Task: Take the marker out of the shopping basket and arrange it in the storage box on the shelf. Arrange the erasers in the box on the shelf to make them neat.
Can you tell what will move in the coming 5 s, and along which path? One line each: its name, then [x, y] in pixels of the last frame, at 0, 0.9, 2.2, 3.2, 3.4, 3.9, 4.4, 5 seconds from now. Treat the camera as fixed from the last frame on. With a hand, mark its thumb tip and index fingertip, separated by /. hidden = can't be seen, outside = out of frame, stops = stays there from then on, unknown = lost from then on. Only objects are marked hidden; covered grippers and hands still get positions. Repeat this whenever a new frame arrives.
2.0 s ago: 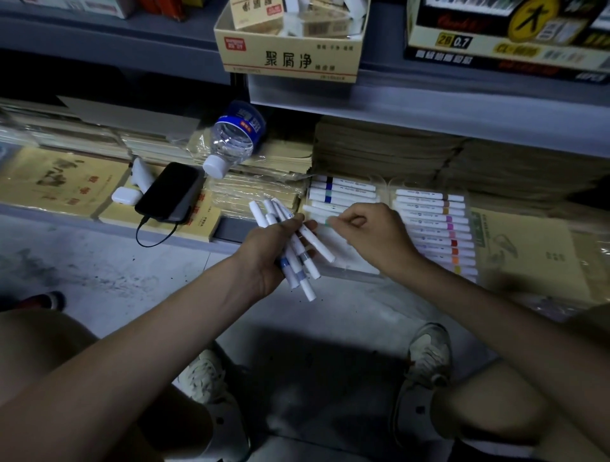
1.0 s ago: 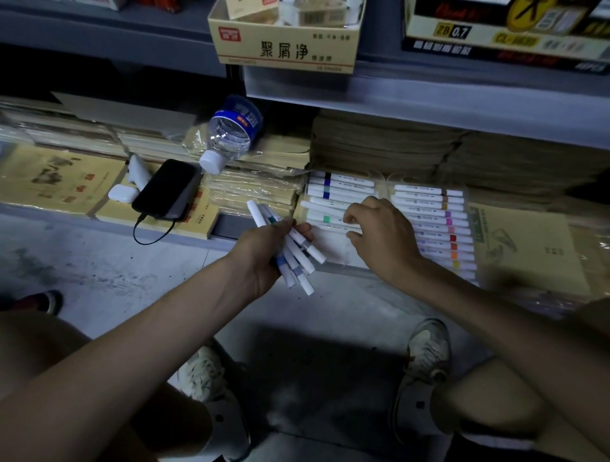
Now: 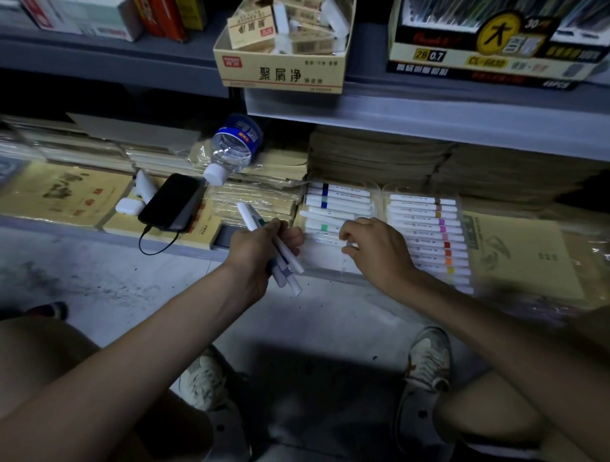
white marker with light blue band: hidden hidden [258, 257] [313, 268] [323, 265] [326, 270] stops
left hand: [277, 225]/[287, 229] [275, 230]/[288, 238] [261, 229]/[280, 248] [325, 254]/[325, 265] [319, 255]/[317, 262] [304, 264]/[294, 261] [296, 267]/[293, 257] [296, 266]/[294, 259]
right hand: [348, 249]/[344, 239] [345, 259]/[340, 250] [374, 277]/[352, 266] [333, 279]/[327, 267] [348, 273]/[340, 260] [346, 278]/[347, 267] [356, 277]/[353, 266] [371, 282]/[360, 268]

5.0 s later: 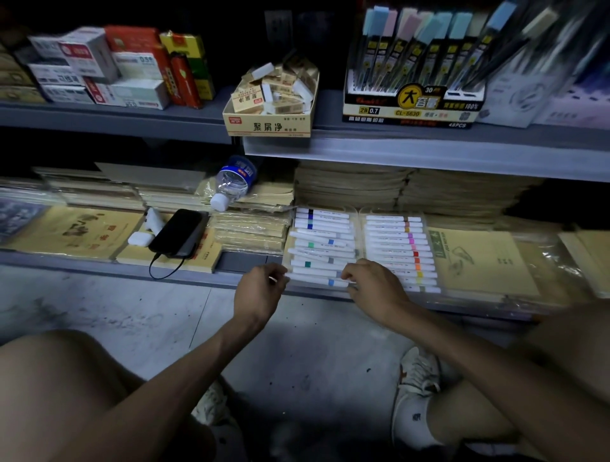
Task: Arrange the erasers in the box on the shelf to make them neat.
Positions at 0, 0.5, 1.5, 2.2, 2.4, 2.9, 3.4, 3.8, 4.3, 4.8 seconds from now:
tan cardboard box of erasers: [274, 100] [274, 100] [279, 103] [296, 149] [296, 158] [302, 164] [305, 174] [303, 173] [305, 171] [306, 169]
white eraser in tan sleeve: hidden hidden [303, 83] [303, 83] [303, 83] [290, 88] [301, 96] [299, 97] [311, 75] hidden
left hand: [287, 275]/[286, 271] [304, 277]/[295, 245] [229, 111]/[243, 123] [251, 122]/[287, 136] [249, 130]/[285, 142] [246, 126]/[295, 135] [255, 134]/[276, 142] [250, 135]/[272, 147] [247, 135]/[267, 138] [250, 129]/[272, 132]
right hand: [352, 286]/[342, 276] [338, 263]/[336, 238] [295, 119]/[296, 115] [334, 189]/[332, 186] [332, 162]/[324, 163] [262, 103]/[257, 81] [281, 84]/[279, 63] [289, 100]/[283, 80] [263, 99]/[285, 101] [266, 98]/[295, 118]

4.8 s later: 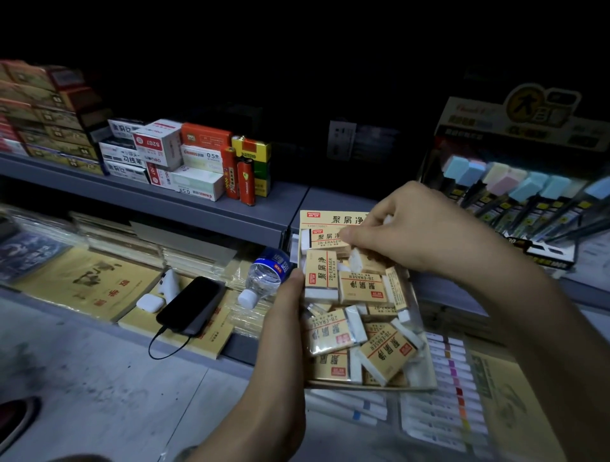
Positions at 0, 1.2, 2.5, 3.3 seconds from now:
white eraser in tan sleeve: hidden [411, 214] [380, 228] [398, 221]
white eraser in tan sleeve: [368, 261] [369, 243] [357, 250] [369, 238]
left hand: [310, 258]/[341, 276] [303, 259]/[361, 268] [315, 256]/[342, 267] [316, 254]/[338, 272]
right hand: [334, 228]/[361, 252] [354, 246]/[366, 231] [332, 243]/[347, 247] [369, 229]/[364, 224]

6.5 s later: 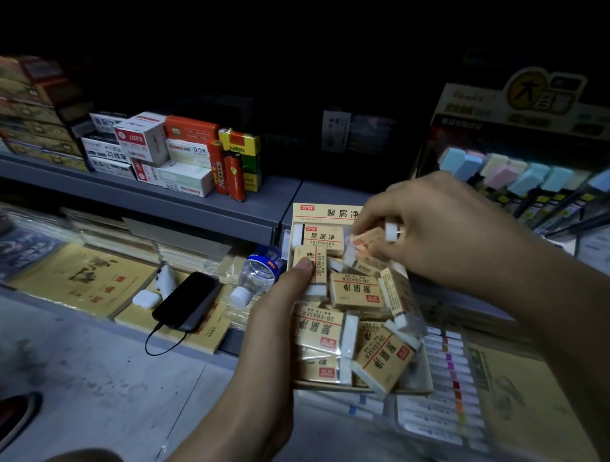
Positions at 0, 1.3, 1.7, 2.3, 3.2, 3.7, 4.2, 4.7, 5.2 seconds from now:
white eraser in tan sleeve: [392, 231] [405, 230] [386, 232] [392, 232] hidden hidden hidden hidden hidden
white eraser in tan sleeve: [400, 299] [400, 299] [400, 299] [400, 299] [400, 299] [400, 299] [414, 279] [366, 226] [369, 231]
left hand: [300, 267]/[307, 280] [320, 255]/[333, 282] unknown
right hand: [369, 244]/[351, 228] [370, 261]/[364, 230] [362, 252]/[355, 223] [365, 256]/[371, 242] [358, 259]/[357, 238] [401, 277]/[378, 252] [405, 293]/[408, 253] [357, 216]/[381, 217] [353, 220]/[360, 225]

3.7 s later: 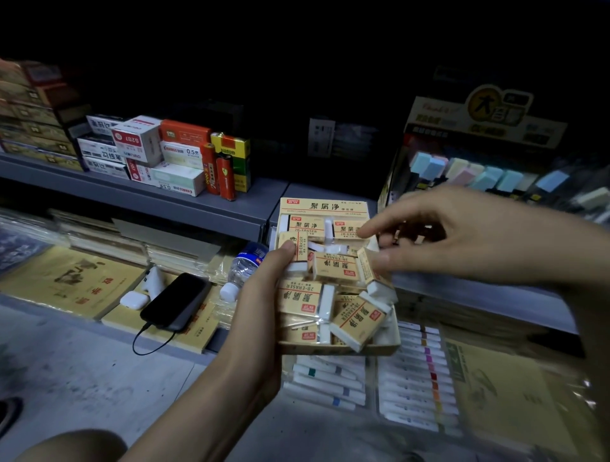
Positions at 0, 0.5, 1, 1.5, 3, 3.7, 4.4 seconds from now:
white eraser in tan sleeve: [376, 273] [383, 262] [344, 220] [346, 223] hidden hidden hidden
white eraser in tan sleeve: [337, 268] [337, 268] [337, 268] [337, 268] [333, 250] hidden hidden
white eraser in tan sleeve: [294, 251] [294, 251] [294, 251] [294, 251] [294, 251] [294, 251] [292, 200]
left hand: [299, 243]/[343, 259] [306, 243]/[351, 259] [297, 247]/[322, 260] [295, 237]/[308, 254] [296, 248]/[319, 263] [265, 224]/[334, 249] [268, 228]/[336, 250]
right hand: [371, 260]/[354, 241] [375, 275]/[379, 242] [337, 212]/[359, 213] [333, 215]/[340, 220] [333, 269]/[333, 251] [307, 210]/[308, 188] [285, 194]/[287, 180]

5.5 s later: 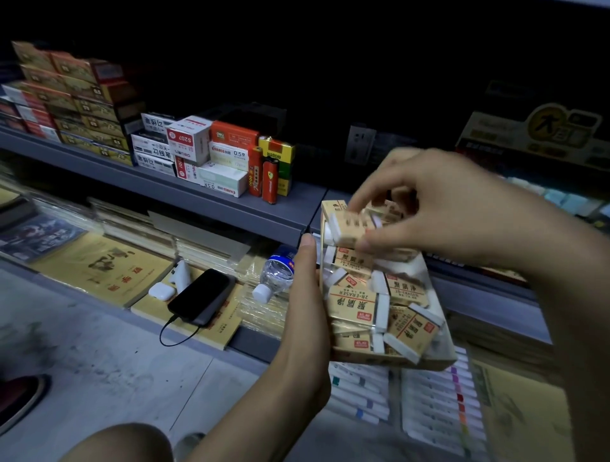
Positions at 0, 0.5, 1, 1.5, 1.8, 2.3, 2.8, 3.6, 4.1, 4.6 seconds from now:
white eraser in tan sleeve: [349, 228] [344, 206] stops
white eraser in tan sleeve: [347, 281] [347, 281] [347, 281] [355, 274] [371, 235] hidden hidden hidden hidden hidden
left hand: [322, 238]/[378, 261] [322, 237]/[376, 253] [320, 239]/[387, 268] [320, 240]/[393, 271] [321, 240]/[385, 267] [324, 240]/[389, 263] [324, 240]/[381, 261] [319, 239]/[374, 259] stops
right hand: [353, 249]/[346, 216] [347, 218]/[348, 194] [338, 279]/[333, 266] [351, 292]/[346, 262] [365, 249]/[379, 228] [371, 190]/[391, 240] [353, 276]/[384, 271] [346, 273]/[378, 260] [341, 248]/[384, 257] [357, 232]/[352, 228]

